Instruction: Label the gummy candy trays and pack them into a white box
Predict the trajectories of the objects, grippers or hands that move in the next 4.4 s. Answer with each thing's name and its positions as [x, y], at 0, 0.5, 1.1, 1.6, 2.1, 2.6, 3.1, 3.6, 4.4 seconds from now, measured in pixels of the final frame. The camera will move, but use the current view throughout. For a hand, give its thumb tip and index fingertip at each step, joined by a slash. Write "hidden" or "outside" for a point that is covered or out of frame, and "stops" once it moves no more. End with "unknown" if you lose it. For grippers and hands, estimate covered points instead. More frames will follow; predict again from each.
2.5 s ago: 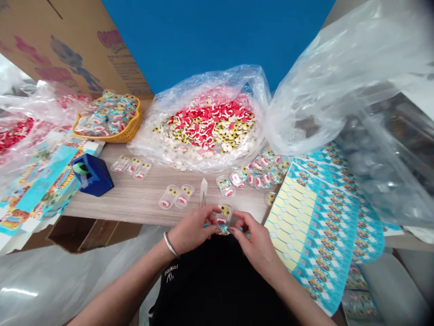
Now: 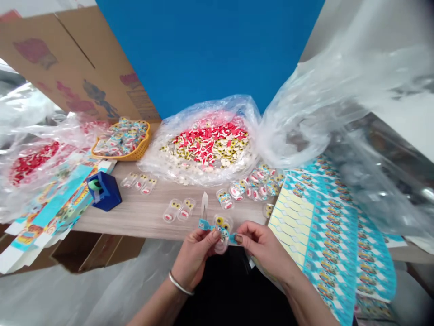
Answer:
clear gummy candy tray: [222, 233] [251, 235] [249, 224] [249, 234] [240, 221] [279, 182] hidden hidden hidden
blue and yellow label sheet: [312, 243] [312, 243] [312, 243] [312, 243] [312, 243] [312, 243] [316, 257] [333, 256] [326, 259]
blue printed sticker label: [220, 232] [241, 233] [247, 223] [248, 233] [240, 221] [278, 184] hidden hidden hidden
left hand: [221, 233]/[221, 236] [250, 242]/[252, 243] [239, 217]/[237, 218] [247, 227]/[248, 225] [240, 221]/[241, 215] [256, 220]/[259, 214] [294, 205]/[290, 197] [311, 204]/[305, 202] [300, 206]/[303, 195]
right hand: [234, 235]/[238, 243] [245, 237]/[251, 236] [255, 225]/[255, 231] [254, 232]/[250, 236] [246, 218]/[243, 213] [281, 192]/[279, 188] [306, 238]/[307, 229] [309, 202]/[303, 200] [323, 199]/[313, 205]

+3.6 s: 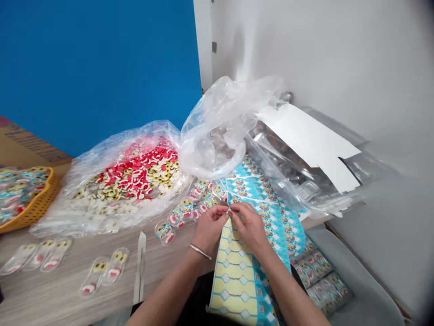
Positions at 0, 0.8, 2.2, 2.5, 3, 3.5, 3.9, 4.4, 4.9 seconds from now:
clear gummy candy tray: [115, 266] [115, 266] [119, 273] [160, 274] [153, 277] [164, 273] [165, 270] [160, 284] [144, 311]
blue and yellow label sheet: [250, 263] [246, 268] [266, 243] stops
blue printed sticker label: hidden [239, 206] [38, 293] [124, 266] [159, 288] [167, 271] [168, 269] [159, 282] [143, 308]
left hand: [232, 213]/[231, 212] [225, 218]/[227, 207] outside/[29, 317] [85, 296]/[100, 299] [134, 293]/[140, 314] [146, 268]/[151, 270] [148, 268]/[151, 272] [131, 300]/[127, 307] [132, 307]/[139, 311]
right hand: [233, 212]/[229, 210] [243, 204]/[240, 211] [105, 295]/[111, 268] [150, 295]/[150, 266] [156, 288]/[155, 282] [166, 270]/[170, 260] [167, 268]/[168, 254] [165, 277]/[162, 267] [147, 310]/[151, 282]

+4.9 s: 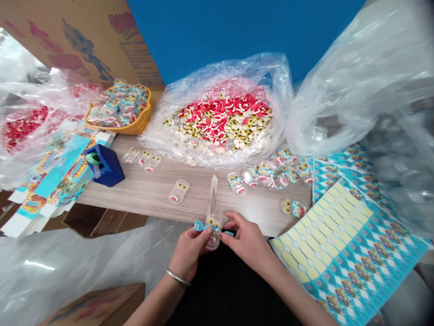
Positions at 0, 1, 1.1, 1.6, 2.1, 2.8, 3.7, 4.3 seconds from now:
clear gummy candy tray: [213, 232] [247, 215] [251, 213] [259, 221] [239, 206] [237, 183] stops
blue and yellow label sheet: [347, 249] [347, 249] [347, 249] [347, 249] [347, 249] [327, 249] [348, 251] [348, 253]
blue printed sticker label: [210, 229] [241, 212] [245, 210] [257, 220] [239, 207] [236, 181] stops
left hand: [215, 227]/[214, 230] [259, 217]/[250, 214] [262, 215]/[250, 209] [258, 212]/[251, 213] [236, 206]/[240, 205] [255, 209]/[260, 197] [368, 197]/[354, 192] [374, 199]/[360, 198]
right hand: [222, 234]/[223, 216] [263, 209]/[259, 212] [269, 211]/[264, 213] [271, 218]/[267, 222] [247, 203]/[252, 201] [330, 213]/[344, 205] [367, 191]/[359, 187] [380, 194]/[363, 195]

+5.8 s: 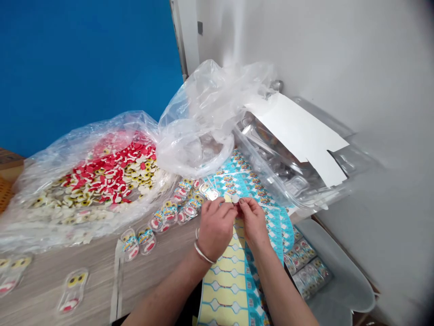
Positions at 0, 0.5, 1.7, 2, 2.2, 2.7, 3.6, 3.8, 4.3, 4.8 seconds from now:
clear gummy candy tray: [73, 291] [73, 291] [88, 288] [95, 288] [95, 287] outside [111, 306] [116, 308] [138, 269] [149, 271]
blue and yellow label sheet: [241, 264] [245, 242] stops
blue printed sticker label: [237, 205] [219, 212] [62, 296] [71, 294] [70, 295] outside outside outside [109, 284] [122, 286]
left hand: [231, 213]/[237, 212] [209, 216]/[222, 219] [51, 300]/[48, 298] [62, 296]/[57, 294] [61, 299]/[52, 297] outside outside/[82, 319] outside/[95, 320] [112, 285]/[120, 272] [102, 287]/[109, 299]
right hand: [240, 200]/[240, 203] [222, 233]/[217, 229] [78, 287]/[79, 278] [84, 285]/[81, 272] [84, 289]/[80, 281] outside outside outside/[100, 317] [121, 284]/[129, 278] [126, 288]/[133, 284]

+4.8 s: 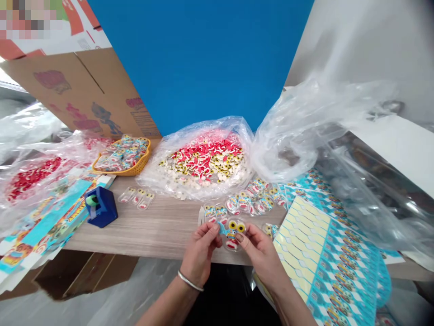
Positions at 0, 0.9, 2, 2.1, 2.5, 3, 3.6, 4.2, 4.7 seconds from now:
clear gummy candy tray: [235, 235] [275, 191] hidden hidden hidden hidden hidden hidden hidden
blue and yellow label sheet: [324, 263] [324, 263] [285, 251] [278, 256] [261, 262] [258, 263] [262, 260] [277, 307] [271, 313]
blue printed sticker label: [231, 233] [275, 192] hidden hidden hidden hidden hidden hidden hidden
left hand: [220, 226]/[218, 236] [250, 241]/[251, 242] [261, 261]/[259, 250] [250, 256]/[249, 245] [224, 242]/[221, 224] [212, 243]/[212, 235] [210, 240]/[211, 224] [219, 268]/[224, 274] [214, 264]/[219, 265]
right hand: [237, 234]/[234, 236] [279, 189]/[280, 192] [342, 303]/[321, 281] [386, 309]/[355, 281] [349, 276]/[343, 278] [342, 301]/[331, 274] [369, 307]/[350, 294] outside outside

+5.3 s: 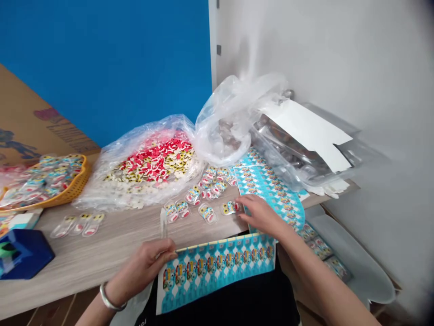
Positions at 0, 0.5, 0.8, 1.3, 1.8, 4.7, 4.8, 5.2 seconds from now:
clear gummy candy tray: [93, 225] [93, 225] [93, 225] [93, 225] [93, 225] [94, 231] [108, 235] [117, 237]
clear gummy candy tray: [231, 207] [236, 172] [237, 172] [240, 172] [240, 172] hidden hidden hidden
blue and yellow label sheet: [217, 267] [212, 242] [226, 211] [255, 199] [257, 200] [219, 191] stops
blue printed sticker label: hidden hidden hidden hidden [240, 234] hidden [204, 224] [159, 216]
left hand: [176, 253]/[168, 265] [175, 237]/[175, 246] [202, 221]/[204, 227] [230, 226]/[226, 228] [239, 232]/[232, 235] [107, 232]/[106, 230] [119, 235]/[118, 233] [146, 243]/[154, 241]
right hand: [242, 213]/[235, 204] [236, 178]/[239, 174] [253, 167]/[257, 163] [240, 225]/[236, 220] [239, 235]/[236, 234] unknown

